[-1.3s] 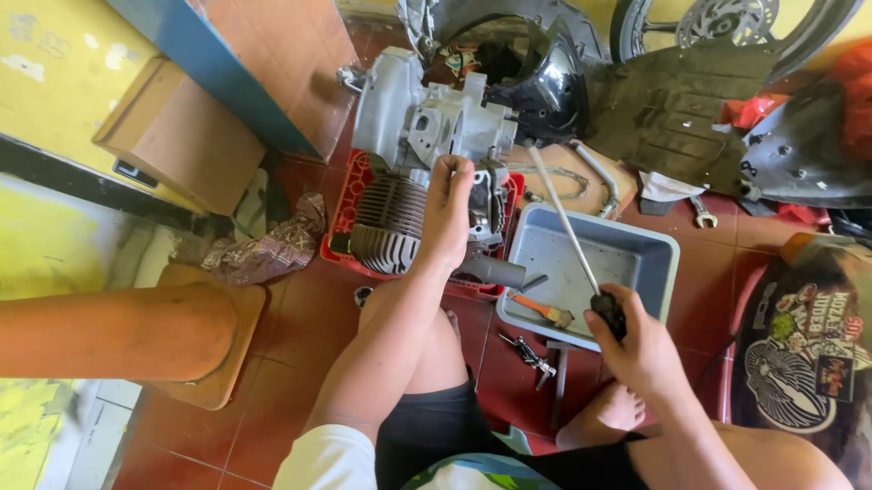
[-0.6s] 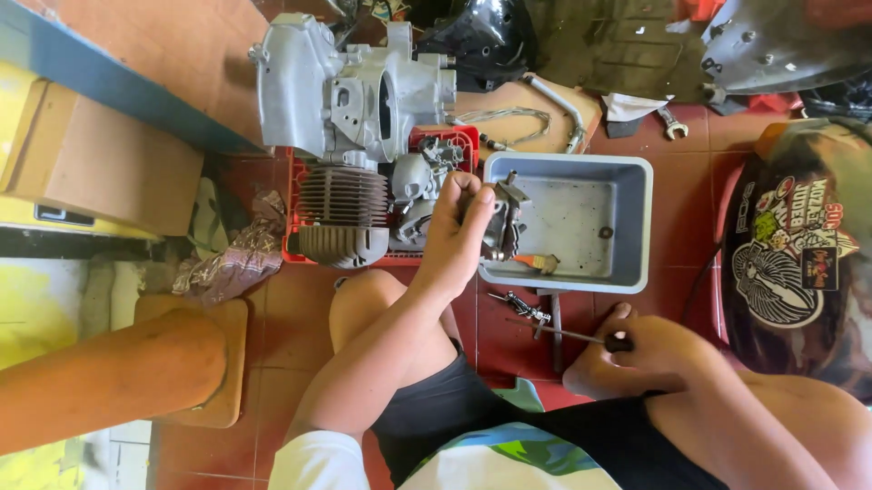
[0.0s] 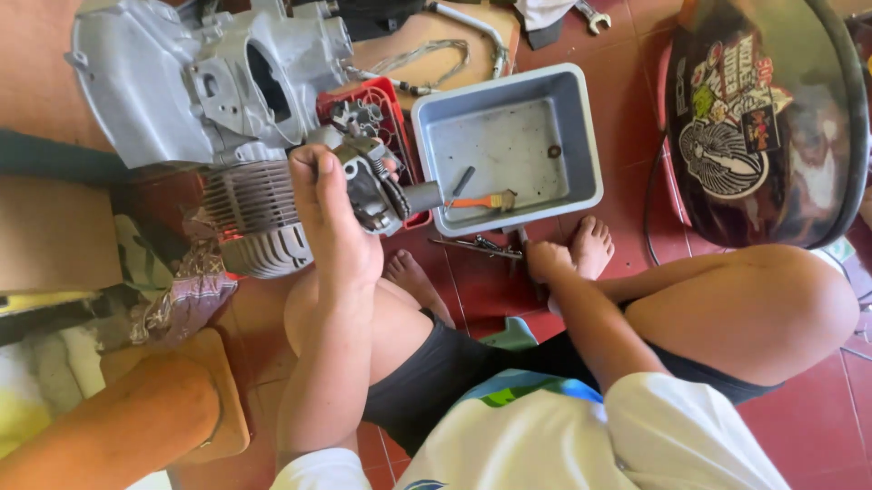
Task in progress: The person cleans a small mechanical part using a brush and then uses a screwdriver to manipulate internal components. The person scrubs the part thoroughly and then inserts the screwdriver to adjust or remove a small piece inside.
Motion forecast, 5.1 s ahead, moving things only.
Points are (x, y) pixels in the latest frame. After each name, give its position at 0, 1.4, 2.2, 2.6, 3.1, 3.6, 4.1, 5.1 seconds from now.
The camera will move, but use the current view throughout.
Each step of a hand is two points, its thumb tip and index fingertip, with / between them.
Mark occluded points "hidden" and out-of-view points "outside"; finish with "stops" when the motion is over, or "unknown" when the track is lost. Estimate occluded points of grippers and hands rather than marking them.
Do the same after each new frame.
small dark metal engine part: (371, 188) (321, 218) (319, 203) (333, 184) (314, 188) (348, 176) (430, 156) (440, 168)
long screwdriver with black handle: (493, 252) (481, 289) stops
paintbrush with orange handle: (481, 201) (481, 201) (481, 201) (488, 211) (470, 237) (493, 107) (535, 184) (519, 250)
left hand: (320, 154)/(334, 162) (266, 202)/(286, 194) (300, 182)/(298, 177) (284, 169)/(293, 175) (254, 155)/(274, 161) (302, 146)/(313, 165) (385, 112)/(406, 130) (409, 191)/(423, 174)
right hand: (527, 260)/(530, 251) (488, 263)/(491, 248) (485, 208)/(492, 196) (494, 216)/(495, 206) (470, 234)/(493, 233) (485, 126)/(493, 103) (478, 182)/(467, 165) (465, 226)/(449, 222)

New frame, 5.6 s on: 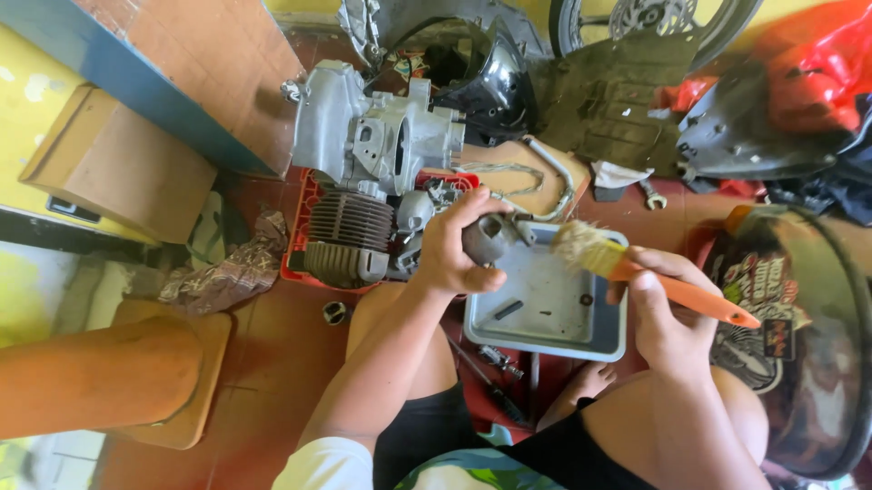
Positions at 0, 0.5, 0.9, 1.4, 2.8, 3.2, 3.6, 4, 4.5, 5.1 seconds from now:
small dark metal engine part: (490, 238) (536, 296) (540, 284) (516, 231) (531, 274) (522, 271) (529, 274) (526, 280) (530, 278) (542, 326)
paintbrush with orange handle: (654, 279) (610, 293) (584, 304) (551, 298) (639, 290) (614, 314) (623, 306) (633, 321) (622, 316) (666, 287)
left hand: (502, 282)/(485, 193) (564, 328)/(574, 276) (566, 316)/(570, 261) (490, 214)/(507, 205) (525, 253)/(538, 250) (534, 266)/(542, 238) (543, 294)/(548, 246) (548, 299)/(550, 245) (553, 311)/(554, 245) (547, 382)/(568, 329)
right hand: (643, 278)/(636, 260) (584, 287)/(576, 274) (553, 295)/(551, 289) (526, 268)/(521, 246) (630, 256)/(615, 243) (573, 286)/(568, 270) (598, 267)/(580, 257) (611, 280)/(590, 275) (590, 278)/(580, 271) (653, 254)/(619, 271)

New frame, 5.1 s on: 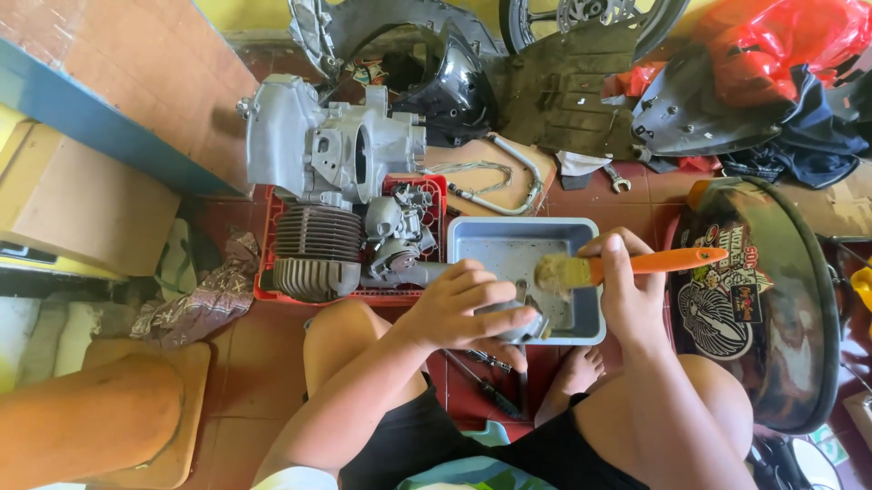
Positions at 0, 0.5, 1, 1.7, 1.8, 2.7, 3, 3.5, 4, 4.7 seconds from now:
small dark metal engine part: (515, 317) (479, 258) (480, 268) (459, 276) (467, 276) (447, 234) (463, 259) (471, 268) (468, 281) (464, 257)
paintbrush with orange handle: (629, 265) (590, 277) (578, 297) (623, 311) (623, 312) (538, 310) (584, 308) (544, 337) (579, 348) (501, 293)
left hand: (526, 372)/(539, 317) (434, 213)/(498, 220) (459, 218)/(506, 256) (426, 220)/(495, 248) (436, 230)/(500, 259) (407, 201)/(468, 220) (425, 214)/(488, 239) (438, 223)/(504, 248) (437, 234)/(499, 254) (416, 216)/(470, 221)
right hand: (615, 235)/(585, 255) (553, 253)/(544, 254) (545, 266)/(540, 271) (590, 277)/(582, 277) (589, 279)/(581, 272) (504, 288)/(510, 292) (549, 280)/(540, 283) (504, 309)/(506, 301) (547, 324)/(530, 315) (457, 319)/(482, 221)

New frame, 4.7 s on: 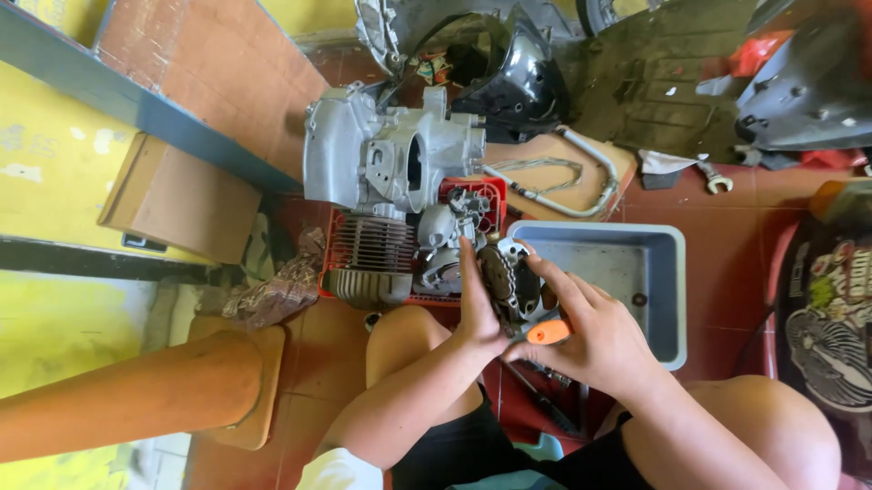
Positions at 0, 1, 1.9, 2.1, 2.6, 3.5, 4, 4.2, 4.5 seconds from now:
small dark metal engine part: (512, 282) (502, 278) (511, 274) (506, 271) (551, 283) (557, 320) (556, 311) stops
paintbrush with orange handle: (548, 331) (565, 318) (566, 326) (576, 320) (738, 280) (684, 317) (661, 302) (664, 325) (687, 312)
left hand: (464, 232)/(523, 237) (444, 256)/(525, 244) (454, 255)/(540, 248) (454, 249)/(533, 240) (530, 248)/(539, 240) (556, 303)/(566, 302) (548, 293)/(559, 293) stops
right hand: (499, 352)/(530, 250) (516, 326)/(532, 284) (514, 335)/(531, 287) (524, 325)/(545, 272) (769, 248)/(680, 243) (639, 287)/(612, 314) (625, 279)/(604, 310) (632, 287)/(601, 301) (662, 268)/(621, 288)

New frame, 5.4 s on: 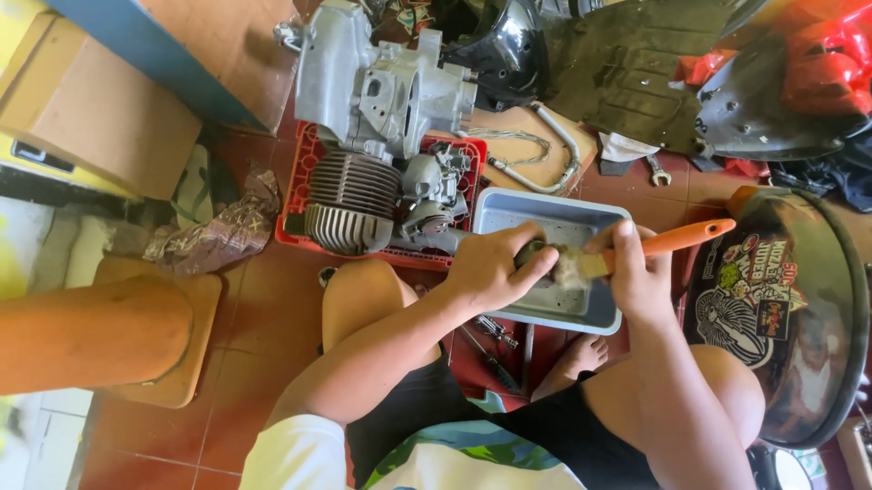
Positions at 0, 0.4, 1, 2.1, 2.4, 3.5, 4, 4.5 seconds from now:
small dark metal engine part: (537, 259) (535, 264) (533, 266) (527, 260) (533, 271) (537, 281) stops
paintbrush with orange handle: (643, 246) (677, 254) (638, 256) (645, 273) (677, 256) (623, 270) (619, 310) (646, 266)
left hand: (553, 249)/(540, 255) (538, 236)/(528, 250) (537, 231)/(522, 253) (530, 230)/(511, 253) (540, 241)/(523, 262) (550, 260)/(543, 263) (550, 257)/(546, 274) (547, 258)/(542, 274)
right hand: (627, 220)/(593, 246) (655, 222)/(617, 246) (605, 227)/(586, 243) (621, 246)/(595, 252) (664, 226)/(629, 240) (588, 245)/(586, 278) (590, 274)/(582, 290) (614, 241)/(597, 262)

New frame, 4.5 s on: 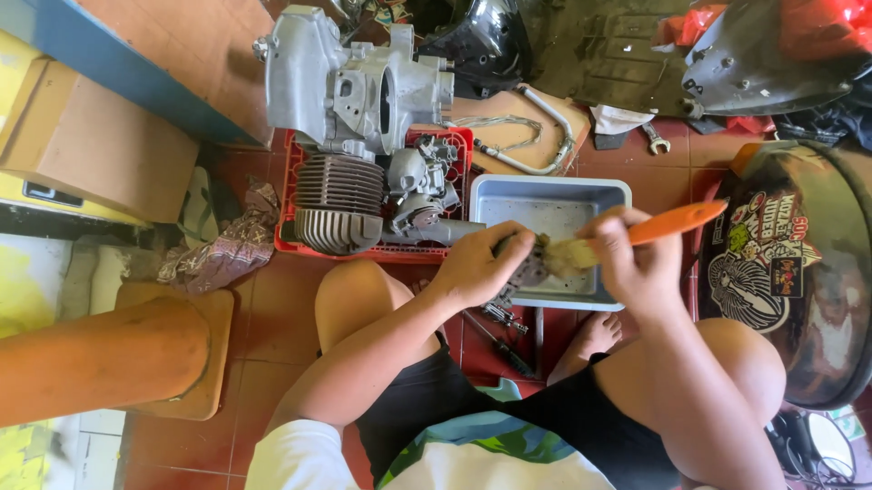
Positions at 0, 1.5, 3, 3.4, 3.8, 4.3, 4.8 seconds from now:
small dark metal engine part: (526, 265) (528, 226) (538, 181) (544, 195) (554, 209) (527, 204) (538, 206)
paintbrush with orange handle: (635, 235) (576, 241) (597, 185) (611, 186) (654, 205) (617, 228) (651, 217)
left hand: (534, 236)/(535, 254) (539, 239)/(530, 201) (528, 196)/(524, 177) (545, 197)/(536, 199) (573, 213)/(558, 180) (491, 176)/(537, 171) (503, 181)/(550, 165)
right hand: (600, 213)/(585, 236) (542, 260)/(552, 207) (554, 219)/(558, 175) (573, 198)/(573, 174) (658, 169)/(590, 181) (583, 192)/(574, 221) (614, 183)/(590, 194)

